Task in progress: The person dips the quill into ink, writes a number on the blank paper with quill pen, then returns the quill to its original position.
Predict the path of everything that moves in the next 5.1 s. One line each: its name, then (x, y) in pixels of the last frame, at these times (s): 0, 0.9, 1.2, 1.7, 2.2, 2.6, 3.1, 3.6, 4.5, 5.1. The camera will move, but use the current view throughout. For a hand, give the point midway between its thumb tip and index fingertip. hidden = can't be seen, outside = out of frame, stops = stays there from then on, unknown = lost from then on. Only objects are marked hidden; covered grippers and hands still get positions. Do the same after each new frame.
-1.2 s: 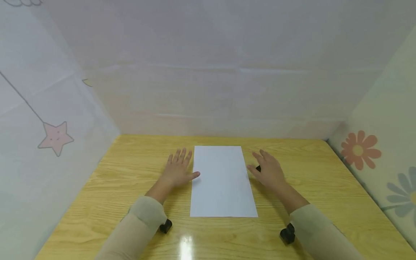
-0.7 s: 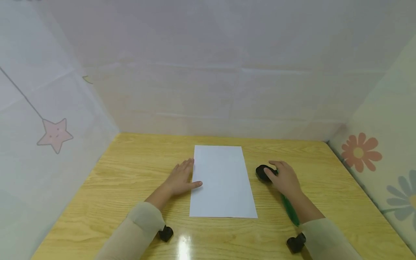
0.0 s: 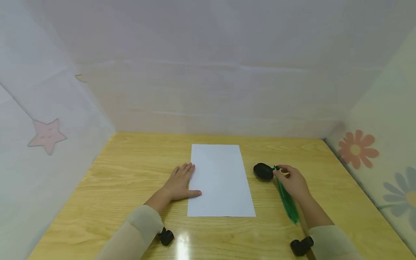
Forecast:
green feather quill pen: (285, 199) (285, 199) (285, 198) (285, 198) (285, 195) (282, 192) (275, 190) (269, 187) (277, 176) (292, 168)
right hand: (281, 168) (281, 175) (281, 175) (282, 175) (282, 171) (282, 166) (278, 163) stops

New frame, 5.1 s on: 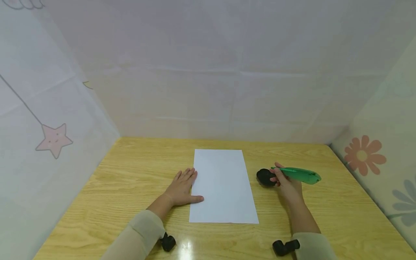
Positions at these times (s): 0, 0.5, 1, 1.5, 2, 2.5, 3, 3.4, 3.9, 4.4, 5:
green feather quill pen: (295, 173) (301, 173) (304, 173) (304, 177) (303, 174) (302, 172) (300, 175) (296, 173) (293, 173) (289, 169) (266, 160)
right hand: (281, 166) (282, 167) (282, 167) (280, 170) (280, 170) (278, 172) (276, 173) (274, 174) (274, 177) (267, 168) (248, 162)

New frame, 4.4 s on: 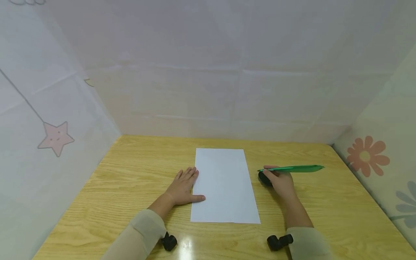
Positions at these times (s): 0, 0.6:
green feather quill pen: (291, 169) (268, 160)
right hand: (269, 168) (249, 162)

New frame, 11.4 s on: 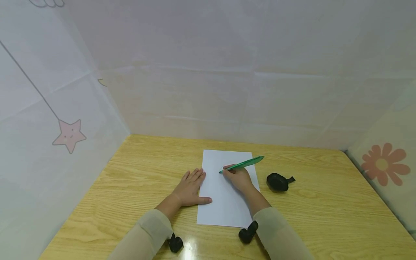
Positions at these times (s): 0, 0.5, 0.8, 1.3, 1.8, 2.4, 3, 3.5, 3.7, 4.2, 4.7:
green feather quill pen: (242, 165) (242, 166) (242, 167) (242, 168) (242, 170) (242, 172) (243, 173) (245, 175) (245, 175) (247, 177) (248, 179)
right hand: (227, 171) (227, 174) (227, 175) (226, 177) (226, 178) (226, 180) (227, 183) (228, 185) (228, 185) (229, 188) (231, 190)

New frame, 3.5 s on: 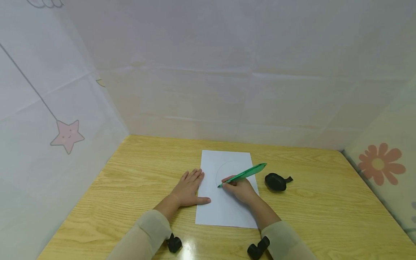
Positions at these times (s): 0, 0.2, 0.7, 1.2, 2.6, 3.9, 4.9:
green feather quill pen: (243, 175) (243, 175) (245, 177) (246, 179) (253, 183) (259, 182) (263, 181)
right hand: (227, 185) (227, 185) (228, 188) (229, 190) (236, 195) (242, 195) (246, 191)

